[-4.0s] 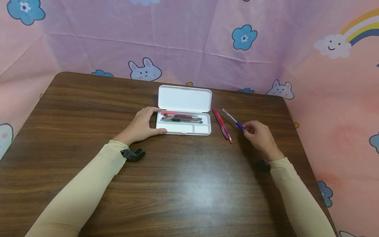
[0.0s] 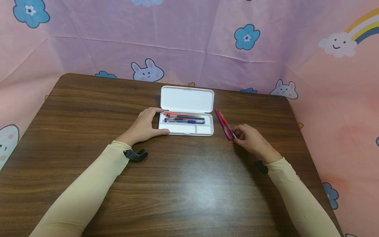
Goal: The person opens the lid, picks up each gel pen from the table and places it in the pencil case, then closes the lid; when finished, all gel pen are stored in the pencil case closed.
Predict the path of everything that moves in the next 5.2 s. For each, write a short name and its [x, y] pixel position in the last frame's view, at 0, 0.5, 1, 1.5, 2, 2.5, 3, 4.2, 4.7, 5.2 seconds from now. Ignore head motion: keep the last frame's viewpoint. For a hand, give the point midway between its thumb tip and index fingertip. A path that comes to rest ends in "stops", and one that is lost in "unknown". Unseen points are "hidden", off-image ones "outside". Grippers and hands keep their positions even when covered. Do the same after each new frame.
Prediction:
red gel pen: [227, 125] [229, 124] [230, 124] [234, 125] [223, 112] [187, 105] [184, 114] [185, 117] stops
right hand: [227, 135] [231, 133] [233, 134] [240, 134] [230, 121] [199, 111] [196, 115] [205, 112] [234, 126] [222, 133]

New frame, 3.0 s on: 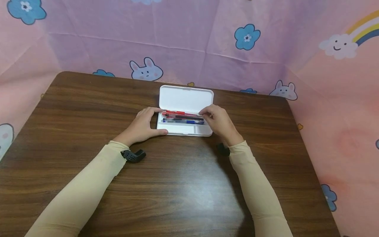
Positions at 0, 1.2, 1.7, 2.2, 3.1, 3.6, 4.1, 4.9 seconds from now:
magenta gel pen: [223, 126] [223, 126] [223, 126] [222, 125] [222, 127] [230, 123] [206, 110] [182, 114]
right hand: [195, 115] [204, 112] [233, 126] [221, 134] [223, 136] [232, 130] [212, 114] [190, 116]

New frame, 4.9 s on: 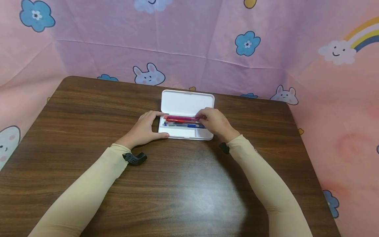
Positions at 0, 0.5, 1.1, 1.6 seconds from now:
left hand: [161, 124] [160, 124] [152, 109] [155, 116]
right hand: [191, 120] [196, 117] [208, 118] [205, 120]

